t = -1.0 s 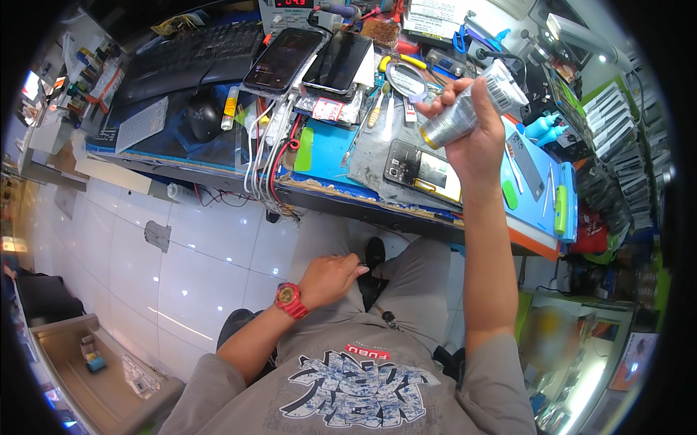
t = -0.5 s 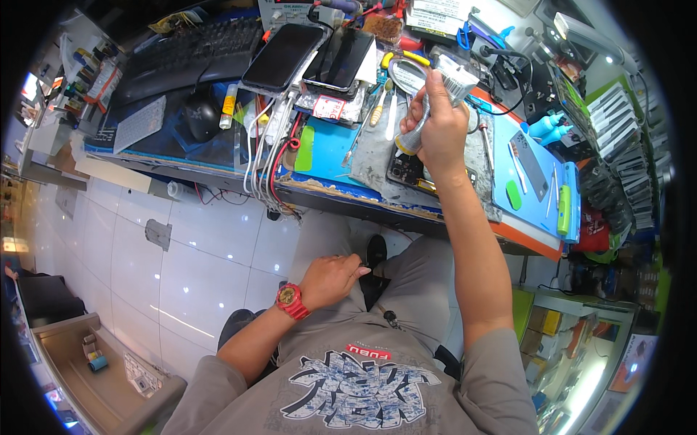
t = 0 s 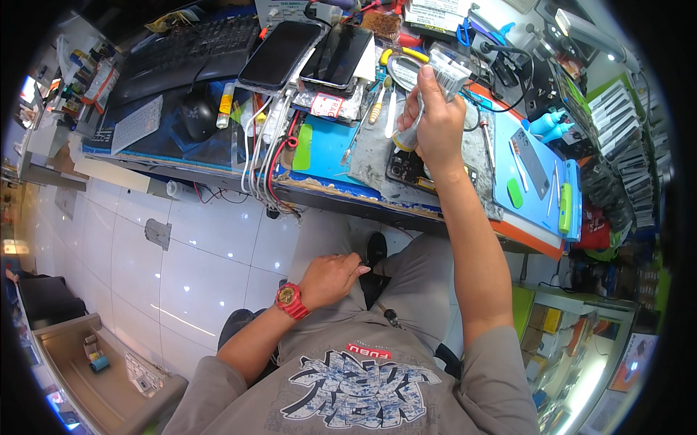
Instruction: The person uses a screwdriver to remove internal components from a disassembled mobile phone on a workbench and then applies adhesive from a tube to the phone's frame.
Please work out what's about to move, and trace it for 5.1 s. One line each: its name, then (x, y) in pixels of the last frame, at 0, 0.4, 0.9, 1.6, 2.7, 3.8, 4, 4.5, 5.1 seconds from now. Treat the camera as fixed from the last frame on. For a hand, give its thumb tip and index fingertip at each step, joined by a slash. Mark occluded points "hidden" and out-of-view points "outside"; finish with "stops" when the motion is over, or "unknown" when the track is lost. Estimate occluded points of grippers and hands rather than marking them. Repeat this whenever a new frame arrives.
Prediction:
silver adhesive tube: (429, 99) (430, 95) (432, 90) (446, 94) (477, 111) (508, 134) (508, 134) (510, 145) (509, 162)
right hand: (425, 66)/(414, 95) (426, 64)/(414, 92) (428, 57)/(418, 86) (442, 62)/(429, 82) (473, 81)/(463, 103) (506, 103)/(495, 117) (507, 105)/(496, 120) (508, 115)/(496, 130) (510, 130)/(498, 151)

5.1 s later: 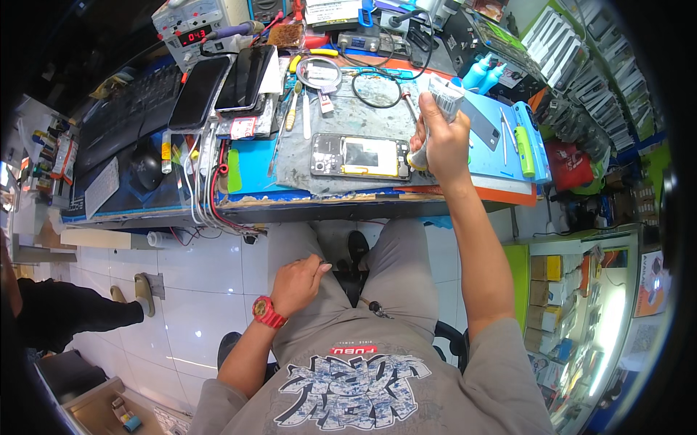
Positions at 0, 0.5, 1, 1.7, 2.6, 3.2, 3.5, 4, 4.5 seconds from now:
silver adhesive tube: (433, 123) (429, 130) (408, 126) (375, 118) (338, 115) (321, 114) (314, 110) (320, 94) (322, 83)
right hand: (424, 91)/(419, 116) (416, 100)/(410, 119) (392, 96)/(390, 118) (356, 90)/(354, 112) (313, 89)/(318, 109) (295, 88)/(304, 109) (289, 82)/(296, 104) (298, 68)/(303, 88) (299, 58)/(303, 77)

